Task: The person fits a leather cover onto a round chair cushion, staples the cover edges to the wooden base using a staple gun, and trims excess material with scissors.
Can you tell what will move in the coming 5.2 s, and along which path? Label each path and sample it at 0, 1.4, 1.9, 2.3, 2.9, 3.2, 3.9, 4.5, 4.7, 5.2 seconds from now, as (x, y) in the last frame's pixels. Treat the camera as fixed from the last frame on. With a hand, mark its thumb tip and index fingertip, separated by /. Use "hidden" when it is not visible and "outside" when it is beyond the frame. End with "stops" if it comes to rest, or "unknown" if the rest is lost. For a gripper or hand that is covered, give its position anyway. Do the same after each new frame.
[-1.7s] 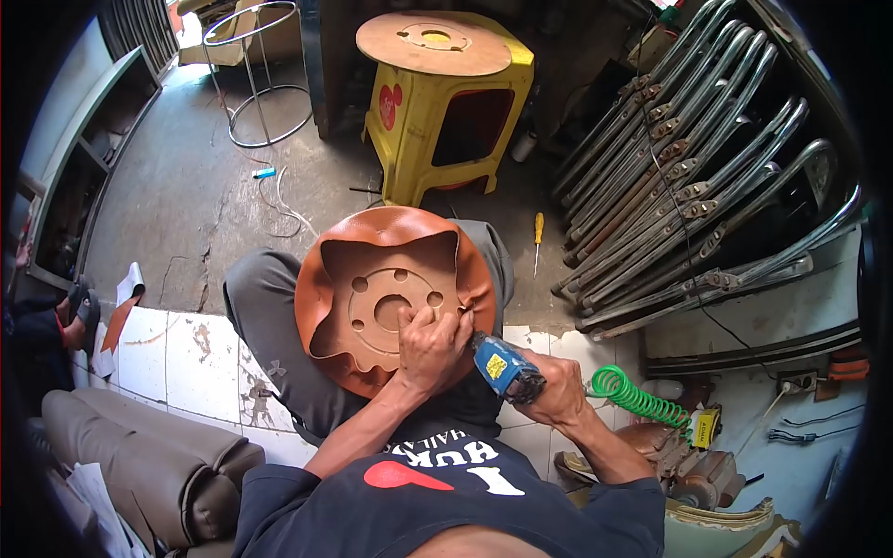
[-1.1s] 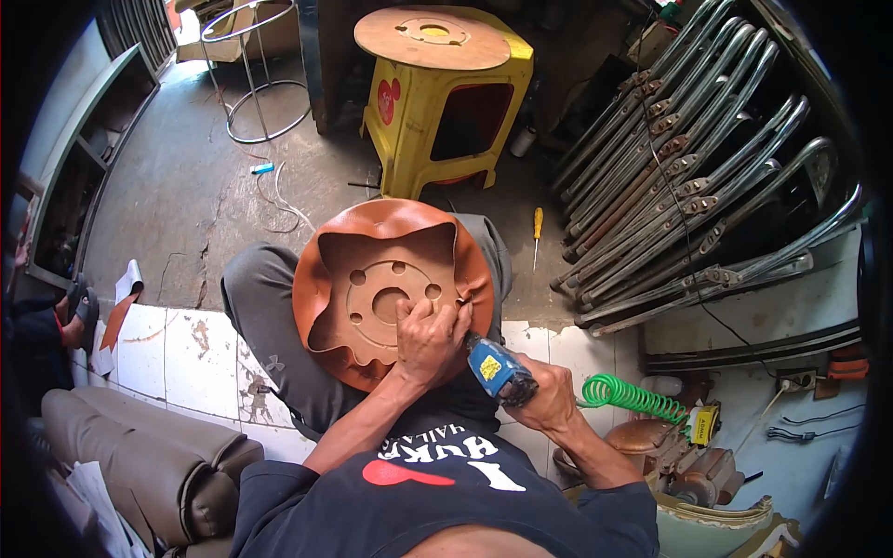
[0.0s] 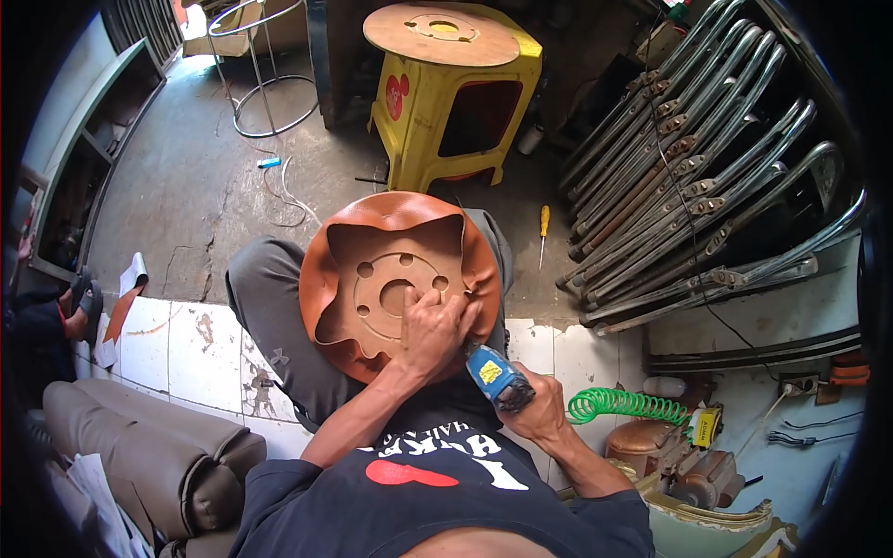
round cushion with brown leather cover: (399, 289) (399, 287) (331, 275) (335, 295) (343, 366) (344, 348) (425, 317) (412, 317) stops
blue pneumatic staple gun: (497, 377) (493, 390) (525, 373) (522, 377) (513, 390) (504, 403) (518, 387) (563, 340) (532, 371) (523, 373)
left hand: (474, 309)/(455, 319) (453, 348)/(448, 338) (272, 270)/(283, 265) (237, 314)/(290, 289) (297, 324)/(327, 312) (294, 323)/(314, 311) (506, 340)/(488, 356) (481, 333)/(472, 336) stops
right hand: (492, 397)/(503, 367) (489, 413)/(495, 390) (523, 386)/(536, 364) (517, 221)/(456, 214) (345, 288)/(339, 259) (335, 468)/(319, 454) (513, 367)/(520, 355) (550, 361)/(553, 342) (536, 382)/(540, 349) (529, 388)/(535, 363)

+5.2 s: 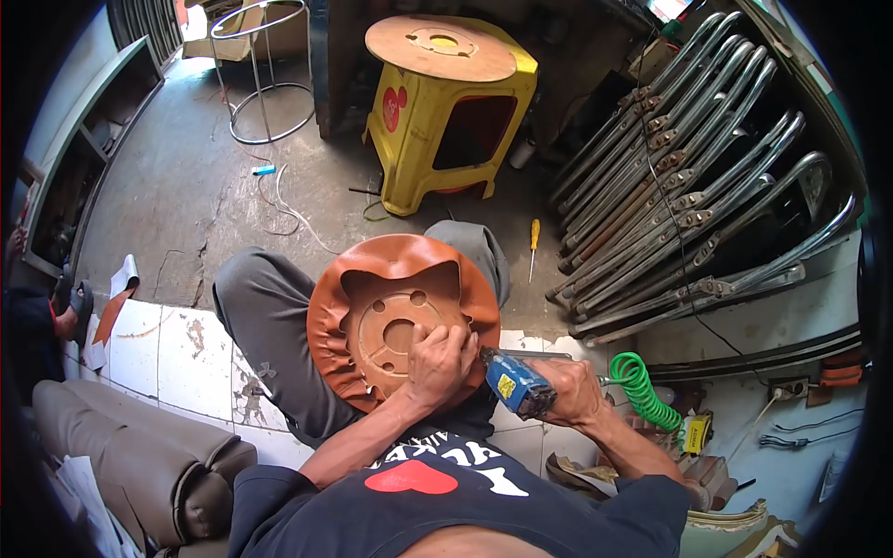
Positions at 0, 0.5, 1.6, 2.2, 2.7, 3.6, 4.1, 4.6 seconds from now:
round cushion with brown leather cover: (403, 325) (403, 326) (404, 322) (403, 322) (403, 320) (402, 326) (403, 326) (420, 340)
blue pneumatic staple gun: (516, 382) (511, 385) (507, 397) (490, 402) (479, 413) (516, 341) (517, 354) (526, 364)
left hand: (476, 337)/(464, 342) (476, 332)/(465, 337) (462, 365)/(453, 358) (461, 363)/(450, 358) (461, 364)/(449, 356) (474, 334)/(461, 336) (474, 333)/(460, 336) (463, 337)/(453, 345)
right hand: (523, 396)/(528, 372) (514, 397)/(524, 377) (507, 412)/(513, 383) (488, 422)/(500, 394) (477, 431)/(489, 403) (532, 350)/(527, 325) (536, 366)/(530, 342) (533, 382)/(535, 365)

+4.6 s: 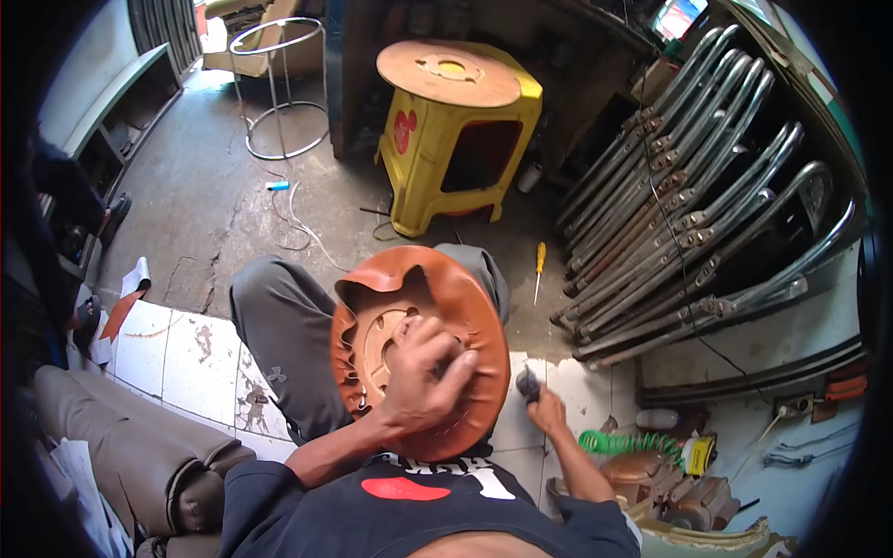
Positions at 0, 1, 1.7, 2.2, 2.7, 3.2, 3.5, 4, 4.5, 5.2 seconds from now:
round cushion with brown leather cover: (419, 352) (350, 386) (401, 367) (407, 337) stops
blue pneumatic staple gun: (529, 385) (521, 429) (521, 429) (521, 429) (519, 410) (547, 340) (543, 355) (513, 364) (513, 374) (509, 379)
left hand: (460, 350)/(450, 358) (327, 336)/(349, 343) (393, 330)/(411, 350) (497, 359)/(483, 359) (483, 369)/(480, 359) (478, 356)/(469, 363) (474, 359)/(465, 365) (475, 356)/(462, 366) (474, 350)/(461, 360) (471, 348)/(456, 354)
right hand: (534, 402)/(537, 386) (354, 343)/(340, 307) (433, 338)/(421, 311) (557, 333)/(545, 324) (495, 424)/(503, 403) (539, 363)/(542, 352) (547, 369)/(550, 332) (526, 376)/(525, 346) (523, 388)/(525, 359) (517, 393)/(526, 372)

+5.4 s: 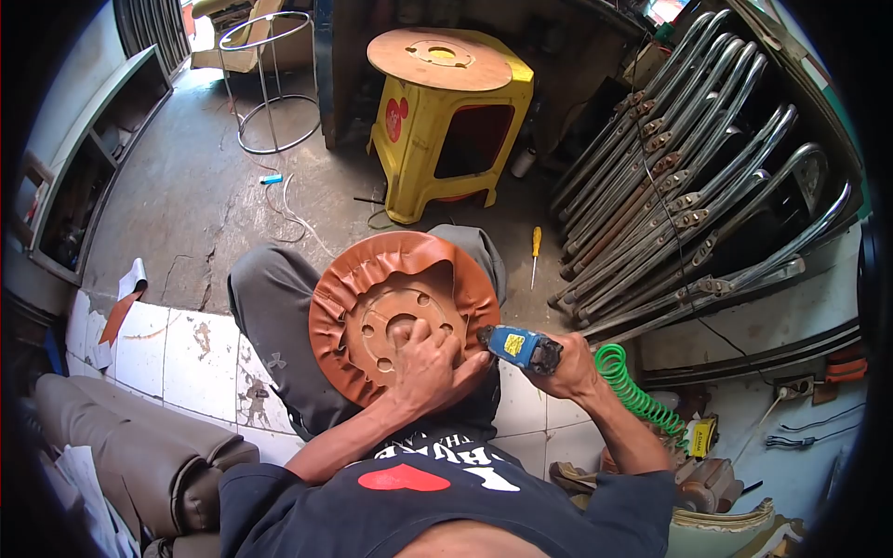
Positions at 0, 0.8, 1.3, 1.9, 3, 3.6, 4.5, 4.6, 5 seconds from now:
round cushion with brown leather cover: (405, 324) (402, 322) (400, 320) (400, 318) (399, 315) (422, 332) (379, 368) (369, 374) (383, 363)
blue pneumatic staple gun: (522, 349) (523, 349) (505, 366) (504, 370) (492, 392) (528, 372) (532, 398) stops
left hand: (475, 357)/(454, 351) (466, 342)/(456, 346) (463, 340)/(453, 345) (461, 339)/(451, 339) (464, 337)/(454, 336) (411, 325)/(411, 333) (350, 317)/(381, 324) (344, 313)/(373, 320) (356, 318)/(385, 332)
right hand: (522, 363)/(528, 348) (518, 366)/(523, 347) (507, 380)/(513, 355) (502, 387)/(512, 367) (490, 407)/(502, 382) (524, 379)/(532, 362) (411, 284)/(376, 260) (379, 362)/(357, 314) (423, 366)/(417, 332)

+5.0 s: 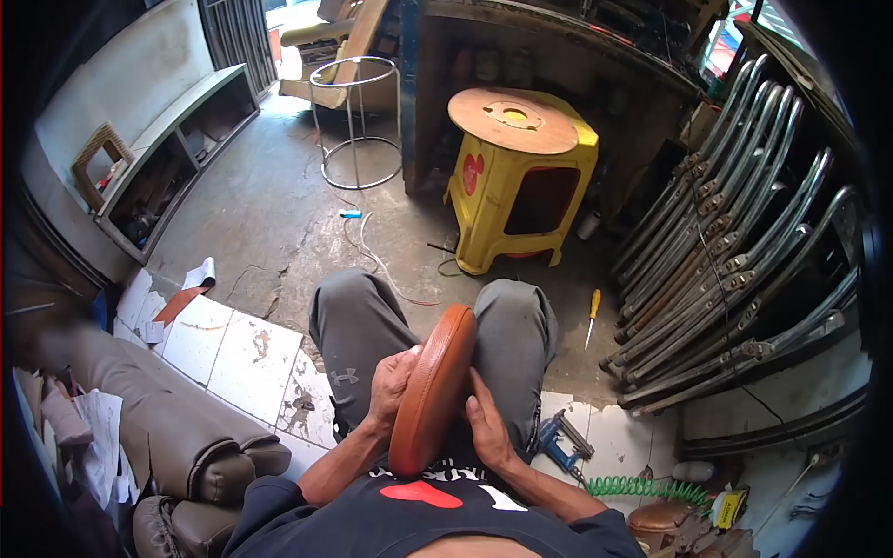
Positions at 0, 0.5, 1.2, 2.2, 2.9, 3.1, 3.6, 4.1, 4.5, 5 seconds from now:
round cushion with brown leather cover: (433, 391) (455, 378) (454, 376) (451, 375) (451, 372) (457, 373) (456, 373) (451, 371) (454, 369) (468, 364)
blue pneumatic staple gun: (562, 442) (559, 438) (587, 401) (545, 425) (532, 443) (548, 440) (547, 446) (520, 454) (518, 457) (602, 418)
left hand: (416, 346)/(440, 363) (525, 403)/(509, 412) (511, 397)/(497, 410) (510, 391)/(495, 405) (512, 387)/(495, 401) (506, 410)/(486, 411) (499, 424)/(491, 418) (492, 420)/(489, 415) (496, 415)/(491, 408) (509, 395)/(501, 386)
right hand: (469, 399)/(469, 369) (561, 421)/(565, 420) (574, 424)/(581, 407) (546, 444)/(557, 422) (534, 459)/(543, 438) (543, 459)/(551, 439) (542, 468)/(549, 443) (515, 471)/(529, 446) (511, 473)/(525, 444) (587, 440)/(592, 427)

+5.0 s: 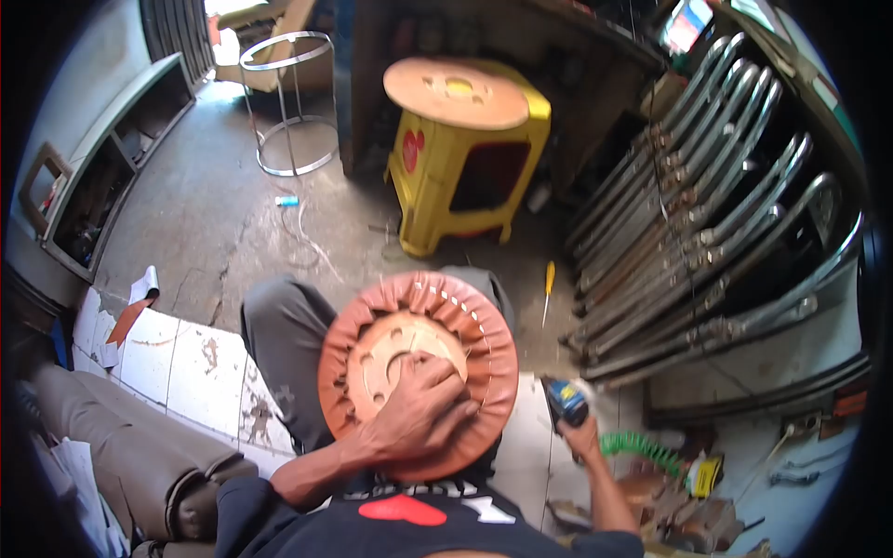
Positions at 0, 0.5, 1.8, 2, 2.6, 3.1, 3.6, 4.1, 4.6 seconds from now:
round cushion with brown leather cover: (417, 374) (282, 259) (360, 247) (348, 240) (371, 247) (365, 233) (358, 228) (348, 235) (350, 238)
blue pneumatic staple gun: (567, 402) (515, 431) hidden hidden hidden hidden hidden hidden hidden
orange-handled scissors: hidden outside outside outside (565, 7) (570, 4) (454, 262) (437, 283) (426, 306)
left hand: (465, 403)/(455, 395) (231, 263)/(255, 256) (326, 211)/(328, 197) (300, 217)/(295, 207) (376, 333)/(387, 291) (394, 284)/(391, 268) (373, 266)/(380, 263) (359, 278)/(370, 273) (363, 277)/(376, 275)
right hand: (554, 423)/(558, 410) (518, 311)/(519, 298) (357, 191)/(352, 173) (414, 204)/(414, 187) (566, 4)/(580, 15) (572, 20)/(579, 23) (460, 255)/(468, 227) (445, 283)/(439, 256) (418, 305)/(434, 278)

